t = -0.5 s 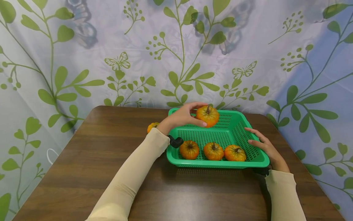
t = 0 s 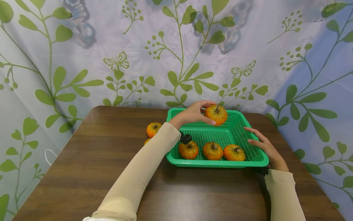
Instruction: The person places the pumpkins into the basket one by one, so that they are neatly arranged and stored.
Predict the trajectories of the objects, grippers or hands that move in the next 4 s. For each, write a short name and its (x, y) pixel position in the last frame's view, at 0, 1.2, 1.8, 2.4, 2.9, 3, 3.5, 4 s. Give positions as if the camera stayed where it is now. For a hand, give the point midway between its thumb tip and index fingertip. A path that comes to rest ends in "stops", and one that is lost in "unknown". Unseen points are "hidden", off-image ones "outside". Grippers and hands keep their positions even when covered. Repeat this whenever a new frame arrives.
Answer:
small orange pumpkin: (216, 115) (224, 128) (226, 132) (226, 135) (226, 138) stops
left hand: (219, 113) (227, 125) (229, 130) (230, 133) (230, 136) (230, 136) (230, 130) (230, 121)

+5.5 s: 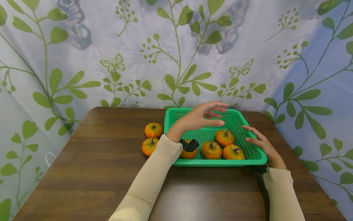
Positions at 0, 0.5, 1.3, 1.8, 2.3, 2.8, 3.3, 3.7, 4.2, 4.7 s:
small orange pumpkin: (151, 147) (151, 147) (151, 147) (151, 147) (151, 147) (151, 147) (151, 147) (151, 147) (156, 154) (155, 154)
left hand: (229, 115) (218, 119) (196, 126) (184, 129) (170, 131) (162, 138) (158, 144) (156, 149) (157, 151) (157, 152)

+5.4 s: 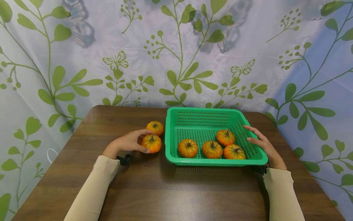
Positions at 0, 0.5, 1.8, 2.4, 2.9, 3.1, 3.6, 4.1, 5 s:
small orange pumpkin: (151, 144) (150, 138) (154, 127) (157, 126) (167, 121) (172, 118) (184, 107) (198, 102) (210, 107)
left hand: (154, 143) (152, 137) (155, 126) (158, 125) (168, 119) (172, 117) (186, 105) (198, 100) (212, 106)

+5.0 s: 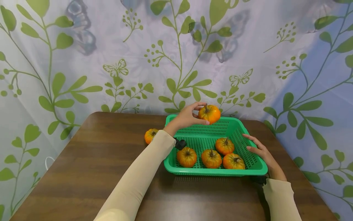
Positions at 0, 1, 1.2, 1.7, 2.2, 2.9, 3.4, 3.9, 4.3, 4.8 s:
small orange pumpkin: (209, 114) (207, 136) (207, 139) (207, 143) stops
left hand: (211, 114) (211, 135) (210, 138) (211, 142) (210, 144) (212, 136) (214, 129) (208, 125) (200, 120) (189, 120)

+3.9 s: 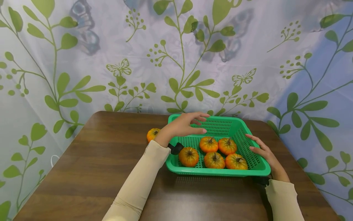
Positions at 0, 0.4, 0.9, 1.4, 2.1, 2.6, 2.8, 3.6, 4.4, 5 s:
left hand: (210, 125) (202, 120) (191, 120) (181, 118) (172, 114) (165, 116) (163, 117) (157, 127) (157, 133) (157, 134)

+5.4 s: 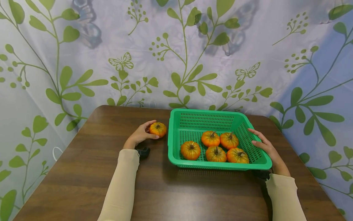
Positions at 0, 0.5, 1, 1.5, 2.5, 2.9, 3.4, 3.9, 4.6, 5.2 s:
small orange pumpkin: (157, 129) (157, 128) (156, 126) (155, 122) (154, 114) (158, 112) (162, 111) (170, 112) (180, 115) (187, 121)

